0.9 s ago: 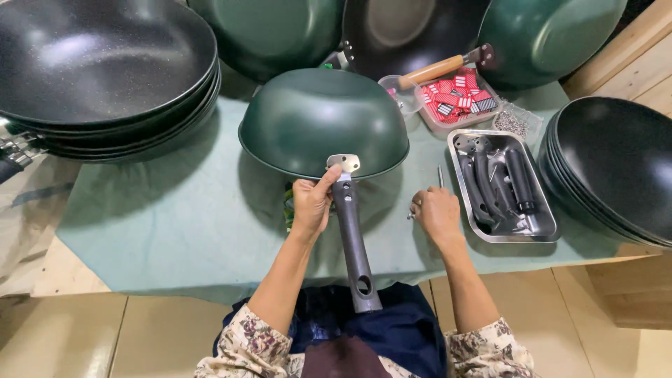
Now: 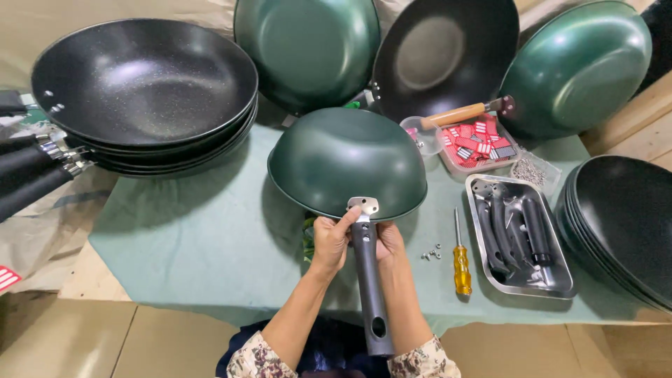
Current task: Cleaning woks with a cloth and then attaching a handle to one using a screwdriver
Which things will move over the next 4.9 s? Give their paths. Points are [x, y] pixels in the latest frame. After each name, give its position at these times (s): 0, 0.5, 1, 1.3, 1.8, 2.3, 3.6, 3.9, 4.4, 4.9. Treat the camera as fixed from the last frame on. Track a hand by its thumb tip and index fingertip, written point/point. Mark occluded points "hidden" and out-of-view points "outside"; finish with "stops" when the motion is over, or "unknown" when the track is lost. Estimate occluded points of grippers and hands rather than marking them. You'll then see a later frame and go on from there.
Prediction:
black pan handle with metal bracket: [371, 277] [370, 274] [369, 270] [370, 266] [367, 258] [366, 259] [372, 265] stops
left hand: [359, 207]/[359, 205] [358, 206]/[356, 201] [356, 208]/[355, 209] [359, 205]/[357, 206] [360, 201]/[358, 198] [359, 201]/[357, 200] [357, 205]/[355, 212] [358, 206]/[355, 214] stops
right hand: [364, 202]/[360, 194] [359, 189]/[351, 186] [364, 177]/[352, 181] [386, 192]/[372, 199] [441, 240]/[437, 234] [436, 234]/[436, 232] [356, 194]/[361, 197] [355, 196]/[359, 199] [361, 196]/[356, 201] [358, 196]/[358, 205]

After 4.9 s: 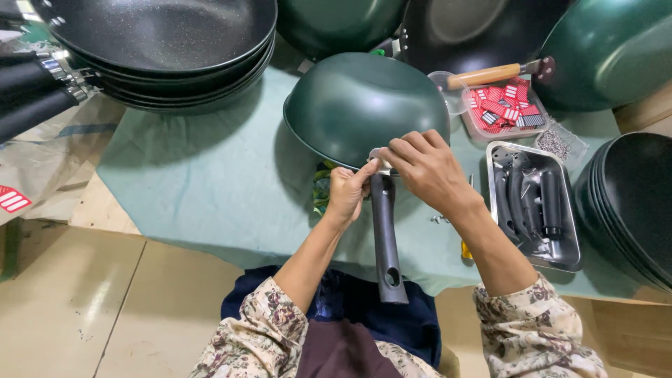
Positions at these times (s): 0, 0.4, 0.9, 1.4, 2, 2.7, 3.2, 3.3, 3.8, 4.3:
left hand: [378, 163]/[373, 177] [381, 161]/[376, 172] [380, 164]/[377, 171] stops
right hand: [392, 148]/[389, 159] [393, 151]/[387, 157] [384, 151]/[390, 151] [392, 150]/[387, 151] [392, 156]/[391, 151] [423, 162]/[397, 161] [407, 152]/[389, 150] [398, 149]/[386, 152] stops

